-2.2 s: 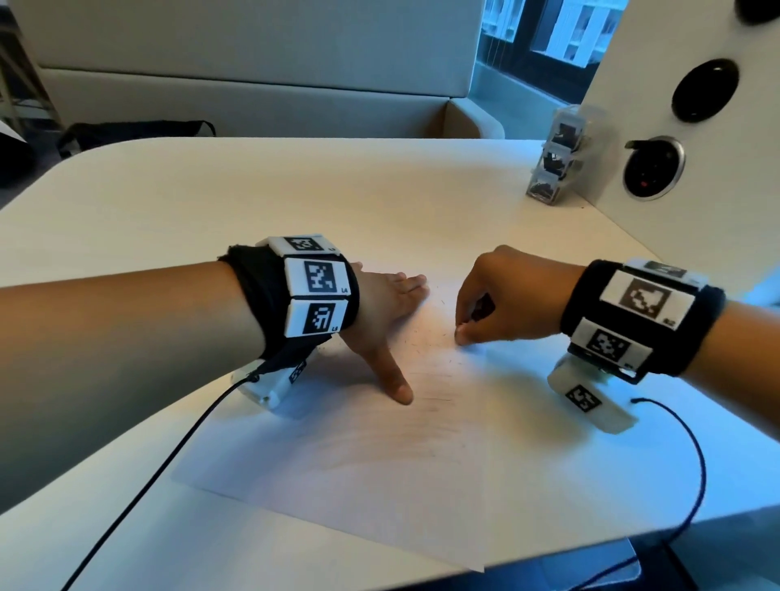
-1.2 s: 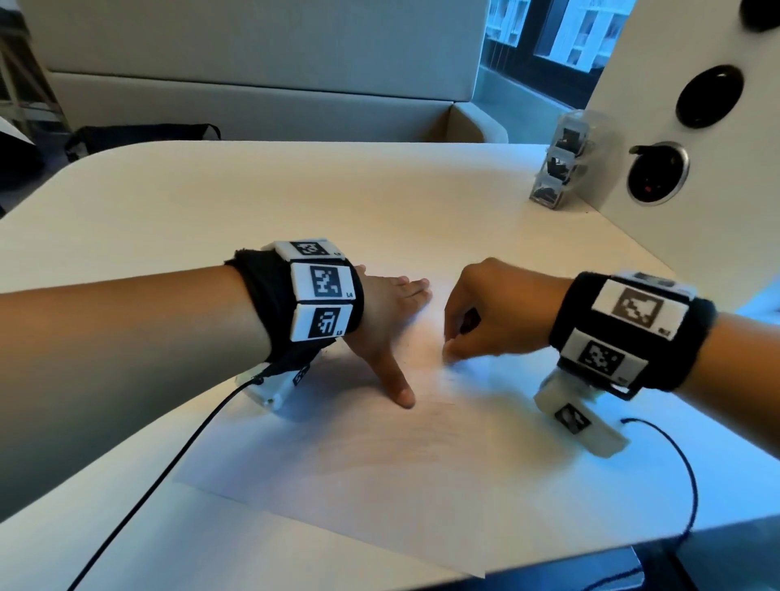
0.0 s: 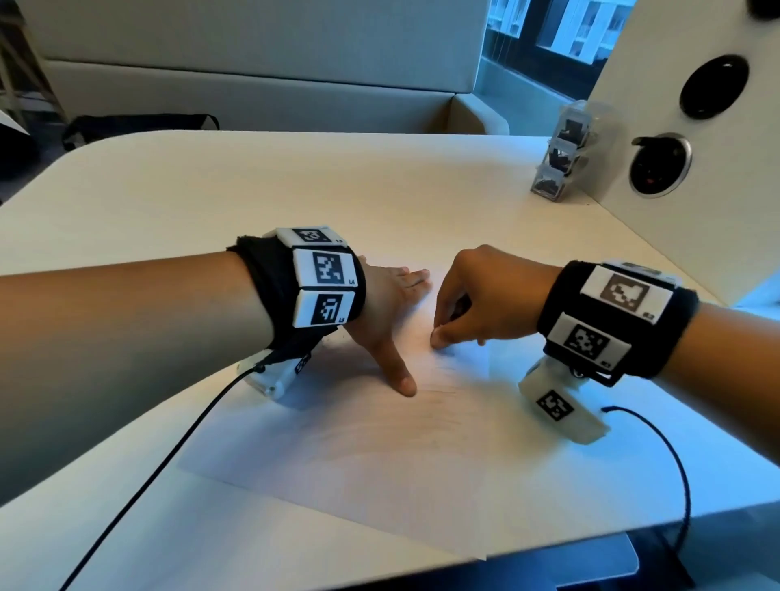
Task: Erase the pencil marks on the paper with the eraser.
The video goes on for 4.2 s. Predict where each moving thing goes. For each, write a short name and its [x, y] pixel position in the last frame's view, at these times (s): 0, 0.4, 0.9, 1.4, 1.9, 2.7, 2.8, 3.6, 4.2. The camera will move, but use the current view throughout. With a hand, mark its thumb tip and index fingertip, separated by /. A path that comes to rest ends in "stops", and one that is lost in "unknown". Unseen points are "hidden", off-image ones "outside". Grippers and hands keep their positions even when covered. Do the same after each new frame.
small eraser: [435, 345] [440, 345] [441, 387] [454, 349] [450, 396] [437, 347] [427, 389] [435, 371] [436, 414]
right hand: [427, 343]/[439, 341] [434, 340]/[442, 340] [437, 379]/[445, 375] [447, 347]/[454, 344] [446, 387]/[454, 383] [427, 346]/[440, 342] [422, 379]/[433, 375] [430, 367]/[439, 362] [429, 400]/[436, 399]

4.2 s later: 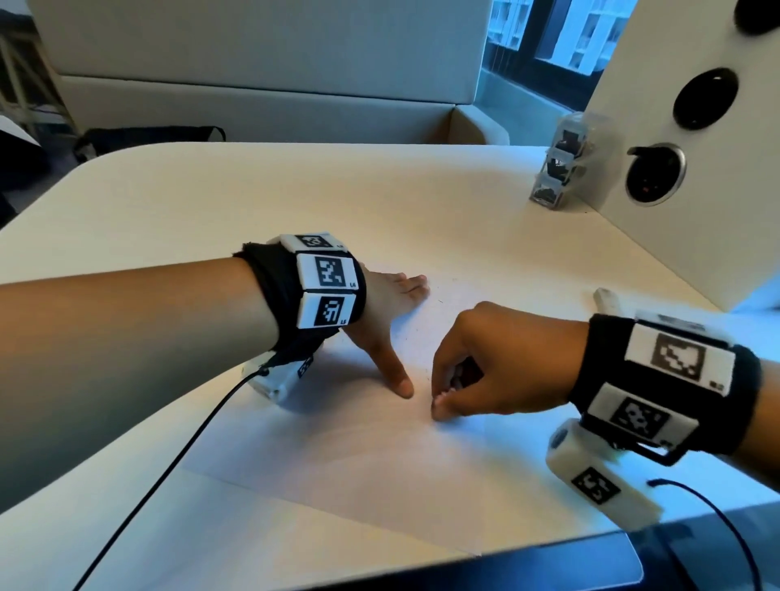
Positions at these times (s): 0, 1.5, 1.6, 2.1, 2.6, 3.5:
small eraser: [436, 414] [406, 298] [376, 328] [401, 296] [382, 335] [390, 321]
left hand: [414, 386]/[426, 275] [379, 386]/[397, 277] [378, 387]/[405, 286] [375, 387]/[394, 276] stops
right hand: [430, 401]/[437, 400] [404, 290]/[413, 297] [379, 318]/[386, 321] [399, 289]/[407, 293] [381, 325]/[390, 328] [383, 315]/[395, 318]

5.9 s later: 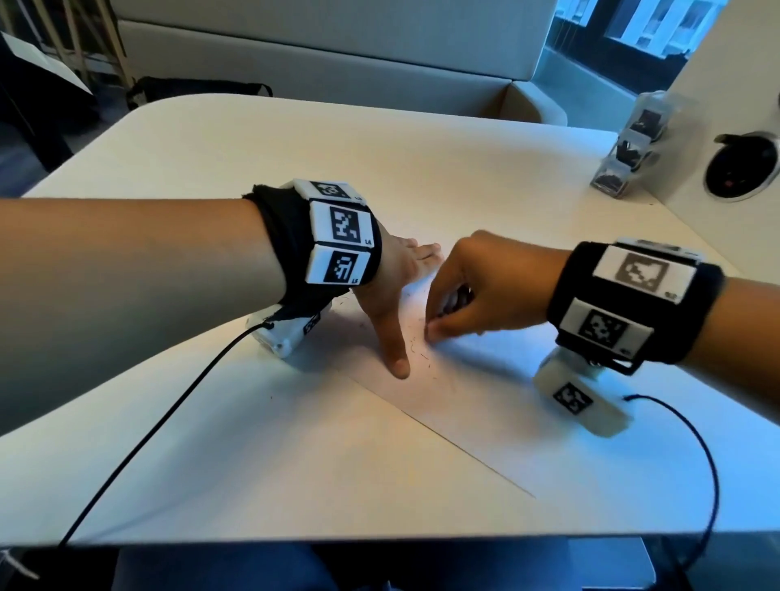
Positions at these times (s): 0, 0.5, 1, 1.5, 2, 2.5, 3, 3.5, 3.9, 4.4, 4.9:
small eraser: [429, 336] [436, 320] [435, 374] [439, 332] [449, 390] [445, 340] [440, 396] [459, 325] [469, 309] [445, 318] [450, 293]
left hand: [411, 365]/[437, 262] [410, 372]/[445, 257] [399, 368]/[437, 259] [409, 374]/[442, 254] [409, 374]/[439, 247] stops
right hand: [424, 333]/[429, 329] [429, 319]/[433, 315] [429, 371]/[434, 367] [434, 329]/[440, 325] [443, 389]/[446, 381] [440, 338]/[447, 335] [437, 389]/[442, 384] [456, 321]/[463, 320] [467, 303]/[477, 307] [447, 309]/[462, 312] [447, 288]/[459, 292]

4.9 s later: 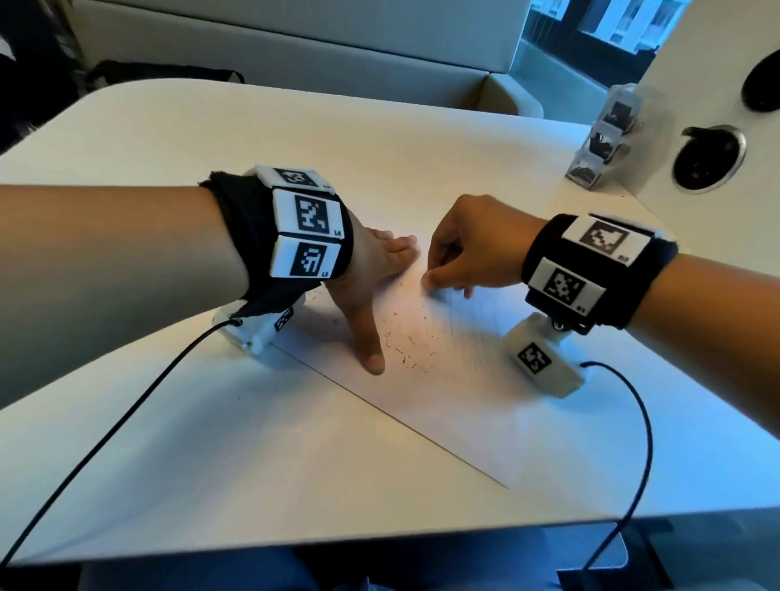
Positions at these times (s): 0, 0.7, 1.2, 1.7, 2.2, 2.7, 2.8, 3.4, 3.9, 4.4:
small eraser: [425, 285] [411, 334] [437, 300] [426, 344] [446, 318] [428, 376] [440, 336] [422, 358] [464, 294] [435, 384]
left hand: [383, 361]/[415, 240] [384, 364]/[418, 246] [385, 362]/[417, 237] [385, 368]/[415, 236] [386, 369]/[415, 238] [388, 371]/[414, 238] [387, 370]/[414, 239] [380, 369]/[413, 237] [394, 367]/[424, 238] [432, 414]/[465, 305]
right hand: [422, 279]/[435, 284] [412, 324]/[425, 324] [431, 298]/[445, 298] [427, 338]/[440, 337] [441, 314]/[457, 315] [429, 369]/[441, 366] [436, 333]/[451, 333] [420, 352]/[433, 348] [458, 295]/[459, 292] [427, 375]/[435, 374]

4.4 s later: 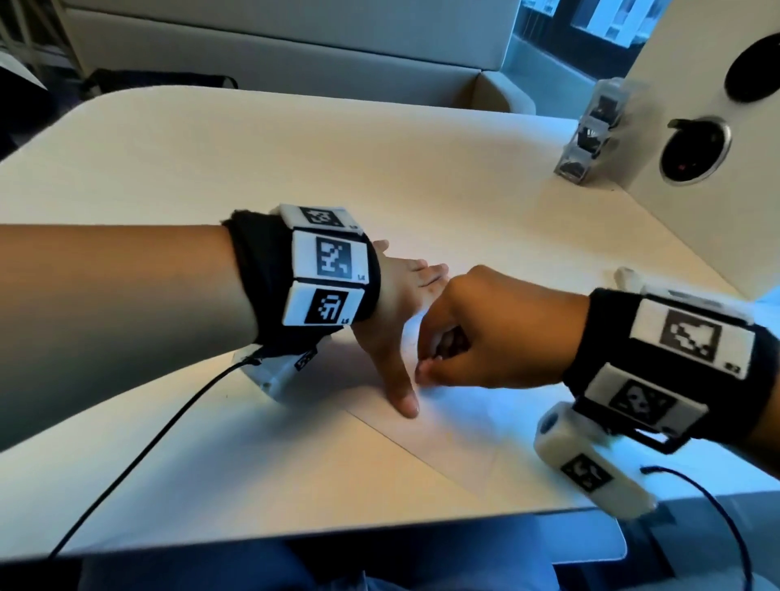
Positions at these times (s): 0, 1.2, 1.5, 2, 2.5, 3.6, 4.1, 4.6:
small eraser: [420, 378] [447, 340] [448, 338] [417, 385] [441, 326] [448, 379] [463, 341] [461, 387]
left hand: [418, 408]/[452, 300] [445, 412]/[444, 272] unknown
right hand: [412, 369]/[421, 368] [439, 335]/[452, 338] [439, 335]/[453, 336] [412, 377]/[426, 377] [438, 320]/[451, 322] [447, 371]/[457, 369] [456, 341]/[469, 338] [460, 380]/[467, 378]

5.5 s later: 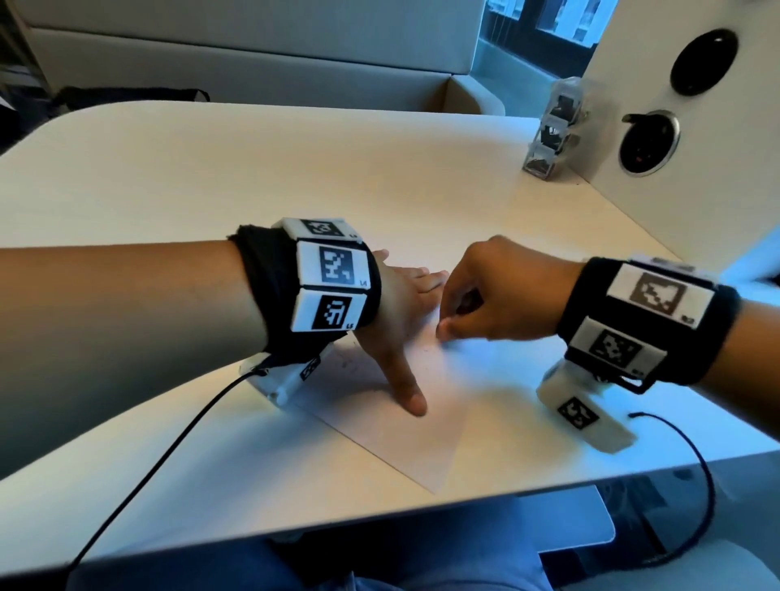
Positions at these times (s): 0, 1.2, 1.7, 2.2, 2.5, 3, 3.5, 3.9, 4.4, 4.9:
white sheet of paper: [368, 339] [368, 339] [368, 339] [368, 339] [368, 339] [371, 337] [394, 298] stops
small eraser: [440, 335] [435, 374] [439, 326] [426, 373] [434, 384] [448, 322] [455, 340] [416, 288] [388, 321] [420, 288]
left hand: [430, 406]/[455, 284] [428, 405]/[452, 292] [429, 412]/[458, 297] [434, 422]/[442, 323] [425, 407]/[452, 295] [418, 411]/[463, 282] [358, 358]/[401, 243] [399, 364]/[419, 261] [401, 369]/[420, 290] [394, 365]/[411, 252]
right hand: [434, 334]/[441, 333] [431, 367]/[439, 365] [431, 321]/[437, 322] [422, 366]/[431, 362] [429, 377]/[440, 375] [443, 321]/[446, 318] [448, 336]/[452, 336] [410, 278]/[412, 280] [388, 312]/[388, 313] [422, 275]/[433, 283]

